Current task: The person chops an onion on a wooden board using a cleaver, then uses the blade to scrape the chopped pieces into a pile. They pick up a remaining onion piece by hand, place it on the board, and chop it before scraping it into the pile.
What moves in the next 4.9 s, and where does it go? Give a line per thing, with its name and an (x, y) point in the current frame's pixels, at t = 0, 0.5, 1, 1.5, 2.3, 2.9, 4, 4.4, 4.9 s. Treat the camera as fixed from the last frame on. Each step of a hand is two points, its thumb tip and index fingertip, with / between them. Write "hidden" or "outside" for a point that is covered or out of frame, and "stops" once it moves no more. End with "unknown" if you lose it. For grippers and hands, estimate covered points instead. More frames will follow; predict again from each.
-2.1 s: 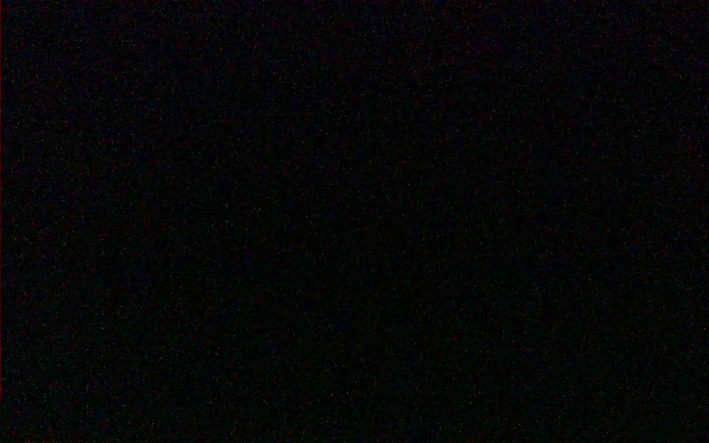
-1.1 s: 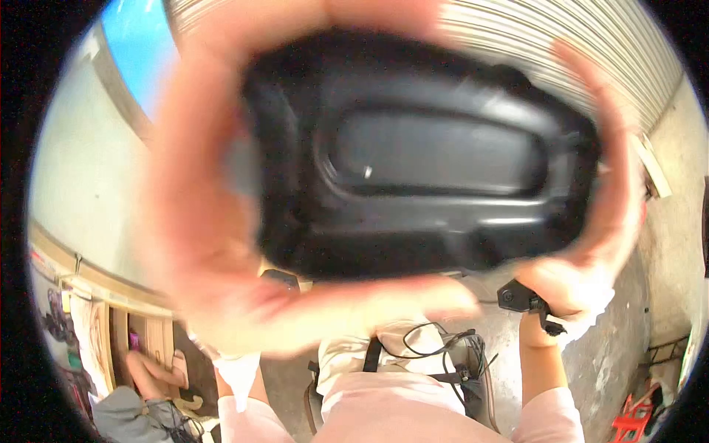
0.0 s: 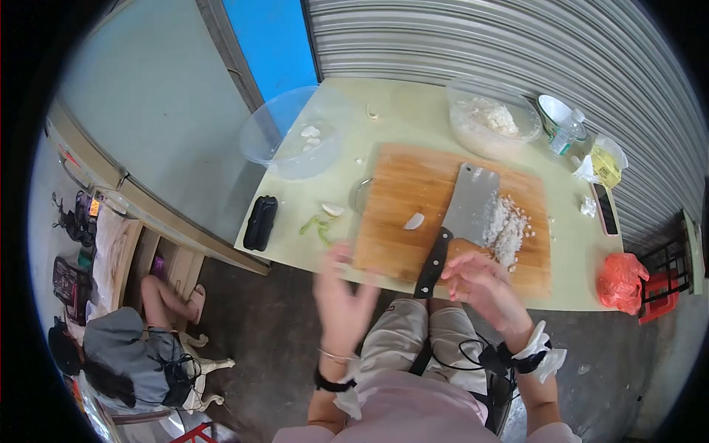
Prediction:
black-handled cleaver: (463, 219) (475, 216) (501, 226) (512, 234) (520, 233) (524, 229) (522, 242) stops
left hand: (372, 272)/(345, 246) (449, 269)/(429, 257) (471, 289)/(462, 267) (491, 307)/(482, 269) (502, 311)/(495, 267) (511, 312)/(500, 267) (515, 314)/(504, 272) stops
right hand: (461, 276)/(452, 267) (485, 281)/(474, 271) (478, 279)/(468, 252) (483, 277)/(471, 262) (492, 281)/(487, 269) (496, 283)/(491, 268) (501, 285)/(495, 277) (502, 289)/(495, 280) (500, 293)/(494, 282)

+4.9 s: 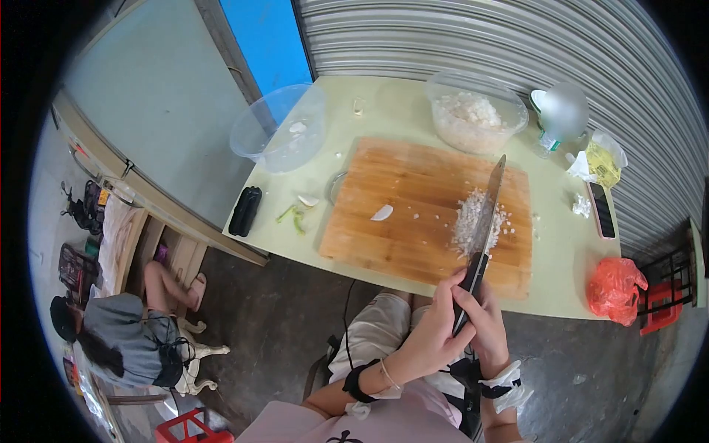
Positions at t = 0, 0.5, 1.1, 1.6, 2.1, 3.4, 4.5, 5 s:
black-handled cleaver: (483, 235) (476, 232) (468, 232) (474, 233) (477, 239) (461, 240) (456, 246) (449, 244)
white onion slice: (382, 213) (382, 213) (382, 213) (382, 213) (382, 213) (382, 213) (425, 234) (425, 232)
left hand: (471, 319)/(462, 272) (468, 318)/(456, 271) (466, 317)/(451, 269) (466, 323)/(451, 272) (467, 330)/(453, 279) (435, 325)/(432, 279) (415, 238)/(417, 225) (416, 239)/(417, 228)

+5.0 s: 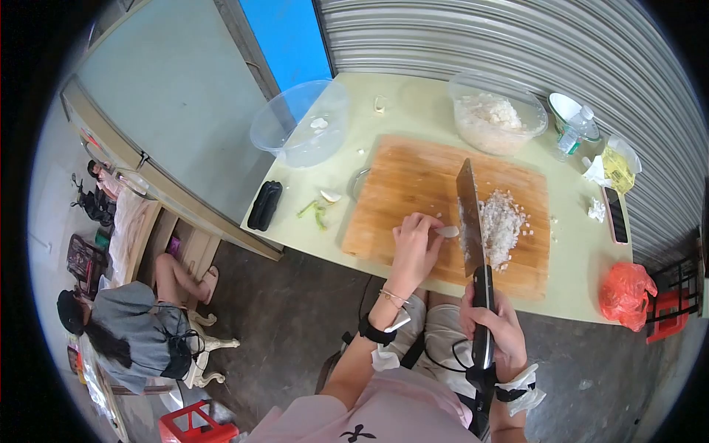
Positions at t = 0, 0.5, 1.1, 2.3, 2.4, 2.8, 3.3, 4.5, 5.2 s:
black-handled cleaver: (474, 244) (474, 241) (473, 242) (479, 243) (478, 246) (470, 246) (485, 239) (447, 245) (484, 240)
white onion slice: (448, 231) (450, 232) (448, 232) (448, 233) (448, 233) (447, 232) (446, 232) (411, 226) (450, 235)
left hand: (439, 237)/(440, 227) (439, 237)/(441, 228) (437, 238)/(442, 228) (441, 237)/(442, 227) (441, 237)/(442, 227) (439, 238)/(440, 227) (438, 237)/(439, 228) (407, 232)/(403, 223) (447, 241)/(447, 232)
right hand: (468, 312)/(465, 299) (468, 311)/(466, 299) (470, 312)/(466, 299) (476, 310)/(472, 297) (476, 309)/(473, 297) (470, 313)/(466, 302) (477, 309)/(474, 295) (454, 312)/(449, 300) (484, 314)/(481, 297)

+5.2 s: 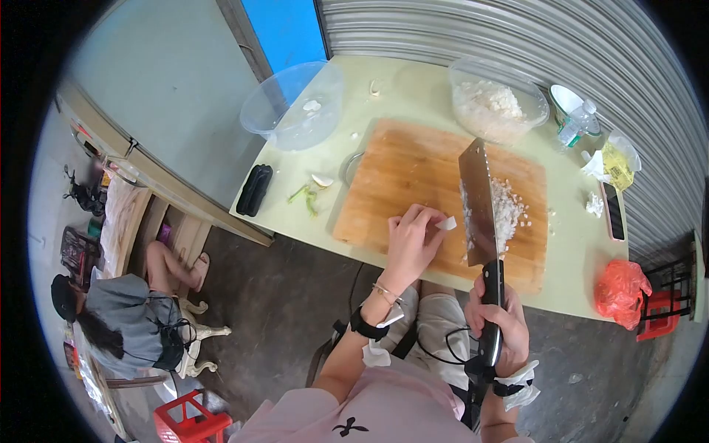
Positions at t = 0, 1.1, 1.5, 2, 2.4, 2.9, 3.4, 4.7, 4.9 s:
black-handled cleaver: (483, 230) (480, 227) (478, 221) (473, 224) (470, 230) (473, 227) (476, 224) (463, 231) (472, 225)
right hand: (481, 308)/(478, 290) (480, 304)/(477, 290) (478, 298)/(474, 284) (470, 302)/(467, 288) (470, 301)/(466, 287) (476, 295)/(472, 282) (473, 298)/(471, 282) (464, 297)/(462, 286) (472, 302)/(468, 289)

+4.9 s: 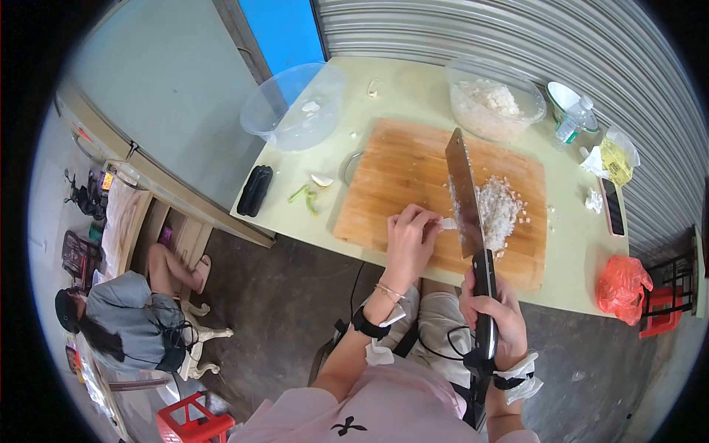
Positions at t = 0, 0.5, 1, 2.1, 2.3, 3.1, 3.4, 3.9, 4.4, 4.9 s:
black-handled cleaver: (470, 221) (467, 232) (467, 230) (468, 232) (467, 232) (462, 220) (464, 216) (469, 222) (463, 231) (459, 236)
left hand: (439, 226)/(438, 219) (439, 229)/(439, 222) (437, 225)/(436, 218) (438, 223)/(437, 220) (438, 223)/(437, 220) (438, 223)/(437, 220) (437, 226)/(436, 221) (437, 223)/(436, 221) (436, 224)/(436, 221) (427, 241)/(438, 229)

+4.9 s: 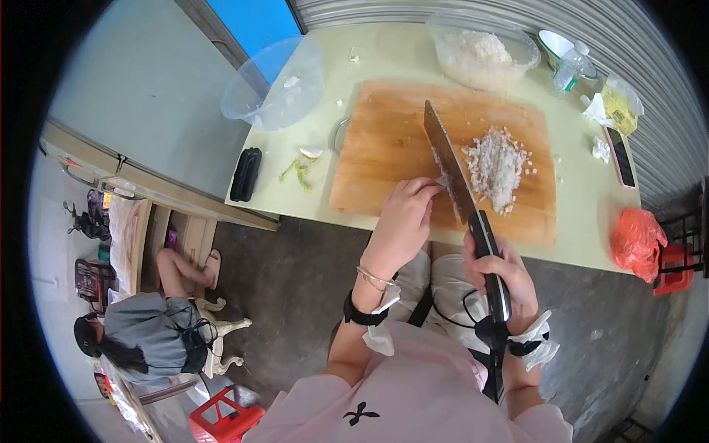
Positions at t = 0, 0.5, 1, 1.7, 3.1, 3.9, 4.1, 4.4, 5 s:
black-handled cleaver: (461, 192) (473, 183) (474, 190) (471, 189) (470, 188) (471, 185) (473, 184) (477, 182) (480, 188)
left hand: (428, 201)/(438, 188) (428, 212)/(439, 190) (436, 212)/(445, 184) (435, 213)/(443, 184) (438, 215)/(441, 184) (438, 218)/(442, 185) (441, 216)/(446, 184) (444, 215)/(448, 185) (446, 212)/(447, 181)
right hand: (476, 262)/(469, 248) (490, 261)/(482, 248) (487, 262)/(480, 248) (486, 265)/(480, 251) (484, 263)/(479, 251) (482, 266)/(477, 250) (483, 267)/(478, 252) (488, 268)/(483, 253) (493, 271)/(486, 256)

